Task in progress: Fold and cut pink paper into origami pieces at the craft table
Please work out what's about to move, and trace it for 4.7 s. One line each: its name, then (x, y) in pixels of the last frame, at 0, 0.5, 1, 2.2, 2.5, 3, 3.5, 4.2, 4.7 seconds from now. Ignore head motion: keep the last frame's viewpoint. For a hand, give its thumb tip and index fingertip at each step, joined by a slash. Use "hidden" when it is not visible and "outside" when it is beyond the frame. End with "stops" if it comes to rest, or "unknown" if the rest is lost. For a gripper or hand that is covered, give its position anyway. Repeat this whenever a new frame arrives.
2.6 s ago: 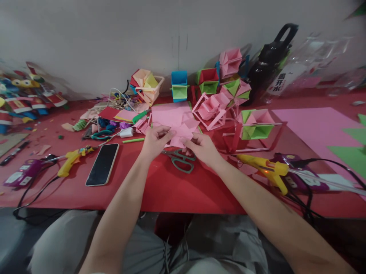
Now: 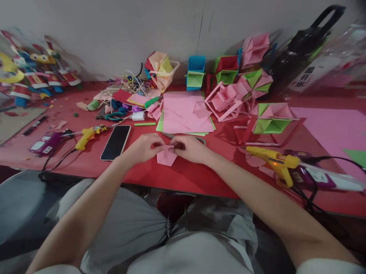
small folded pink paper piece: (167, 155) (174, 154) (175, 156) (175, 156) (175, 155) (176, 155) (177, 155) (176, 154) (174, 157)
left hand: (166, 146)/(164, 150) (168, 147)/(168, 149) (169, 149)/(169, 152) (167, 158)/(170, 160) (169, 159)/(169, 161) (167, 160)/(175, 158) (167, 159)/(175, 157) (166, 160)/(173, 160) (167, 151)/(171, 147)
right hand: (171, 150)/(172, 149) (179, 145)/(177, 144) (181, 148)/(179, 150) (182, 153)/(179, 157) (182, 155)/(178, 158) (183, 154)/(180, 157) (181, 150)/(179, 151) (186, 152)/(183, 155) (176, 152)/(178, 151)

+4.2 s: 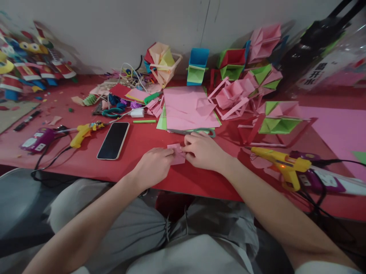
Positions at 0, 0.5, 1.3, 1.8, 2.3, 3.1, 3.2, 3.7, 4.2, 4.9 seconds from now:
small folded pink paper piece: (177, 155) (174, 158) (174, 145) stops
left hand: (166, 161)/(174, 161) (167, 151)/(172, 147) (170, 155)/(172, 157) (169, 149)/(173, 155) (168, 150)/(168, 153) (166, 150)/(170, 151) (168, 153)/(171, 153) (167, 165)/(174, 158) (163, 167)/(173, 157) (166, 164)/(174, 156)
right hand: (187, 152)/(184, 155) (176, 152)/(179, 151) (180, 154)/(177, 156) (181, 149)/(177, 153) (180, 148)/(174, 152) (183, 149)/(179, 152) (183, 149)/(178, 152) (184, 157)/(178, 158) (191, 157)/(183, 159) (189, 154)/(182, 156)

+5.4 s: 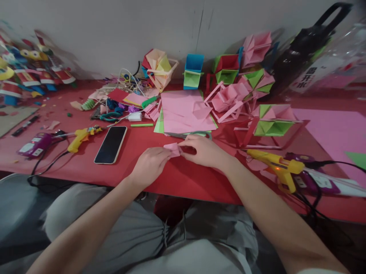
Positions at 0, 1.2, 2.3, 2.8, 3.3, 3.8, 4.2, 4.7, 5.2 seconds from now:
small folded pink paper piece: (173, 149) (173, 151) (176, 140) (176, 140) (173, 141) (176, 141) (179, 143) (180, 150) (180, 153)
left hand: (168, 157)/(173, 155) (170, 154)/(167, 154) (168, 147)/(170, 143) (166, 145)/(169, 141) (167, 148)/(171, 138) (172, 149)/(175, 137) (177, 156)/(179, 138) (182, 167)/(179, 137) (177, 160)/(183, 142)
right hand: (183, 153)/(179, 151) (181, 157)/(187, 159) (175, 146)/(188, 155) (177, 147)/(189, 154) (179, 142)/(180, 140) (178, 146)/(178, 145) (182, 148)/(173, 143) (176, 156)/(173, 146) (177, 156)/(169, 141)

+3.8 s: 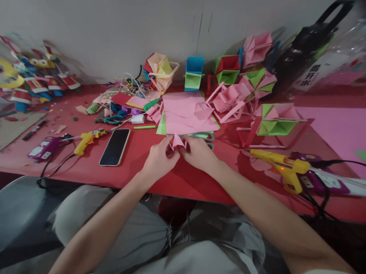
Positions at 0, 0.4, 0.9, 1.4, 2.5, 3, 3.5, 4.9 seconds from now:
small folded pink paper piece: (178, 142) (181, 144) (182, 152) (182, 154) (177, 143) (176, 141) (174, 141) (178, 145)
left hand: (175, 151)/(177, 138) (179, 158)/(181, 139) (185, 169)/(181, 139) (179, 161)/(185, 143) (179, 157)/(177, 141) (175, 152)/(171, 134) (173, 149)/(169, 134) (174, 148)/(176, 138)
right hand: (180, 147)/(181, 147) (184, 150)/(175, 144) (179, 157)/(175, 147) (179, 158)/(172, 143) (179, 155)/(178, 140) (180, 148)/(179, 137) (178, 150)/(179, 140) (180, 144)/(183, 149)

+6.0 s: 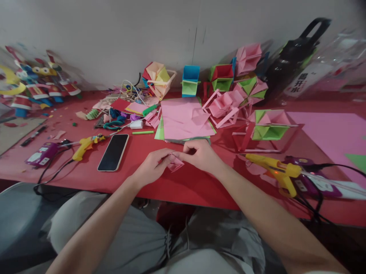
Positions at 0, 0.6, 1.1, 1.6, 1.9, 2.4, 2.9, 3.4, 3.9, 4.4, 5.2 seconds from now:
small folded pink paper piece: (175, 161) (175, 162) (170, 158) (170, 158) (171, 159) (170, 162) (173, 163) (174, 151) stops
left hand: (174, 157)/(178, 159) (174, 156)/(178, 162) (169, 149)/(172, 154) (171, 151)/(171, 158) (172, 153)/(171, 159) (171, 155)/(172, 157) (171, 162)/(176, 156) (170, 153)/(167, 145) (168, 149)/(167, 142) (170, 150)/(170, 144) (164, 149)/(169, 146)
right hand: (174, 154)/(190, 159) (174, 154)/(186, 159) (179, 157)/(177, 155) (174, 154)/(177, 158) (175, 157)/(178, 160) (173, 157)/(179, 161) (178, 156)/(181, 160) (183, 140)/(181, 143) (181, 149)/(178, 140) (179, 147)/(177, 146) (183, 150)/(173, 148)

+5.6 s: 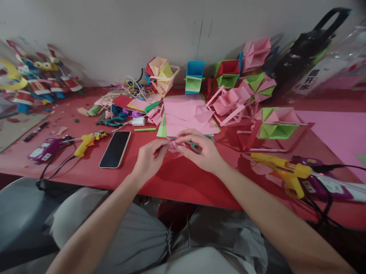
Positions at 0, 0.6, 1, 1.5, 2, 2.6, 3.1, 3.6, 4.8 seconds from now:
left hand: (168, 146)/(171, 145) (168, 148)/(172, 147) (174, 153)/(176, 148) (168, 146)/(170, 149) (169, 147)/(170, 150) (180, 154)/(175, 154) (179, 156)/(177, 155) (180, 153)/(176, 149) (168, 164)/(173, 163)
right hand: (180, 147)/(176, 145) (179, 147)/(178, 147) (179, 149)/(178, 145) (184, 140)/(181, 140) (176, 149)/(176, 149) (179, 148)/(181, 152) (176, 149)/(181, 152) (179, 145)/(183, 149) unknown

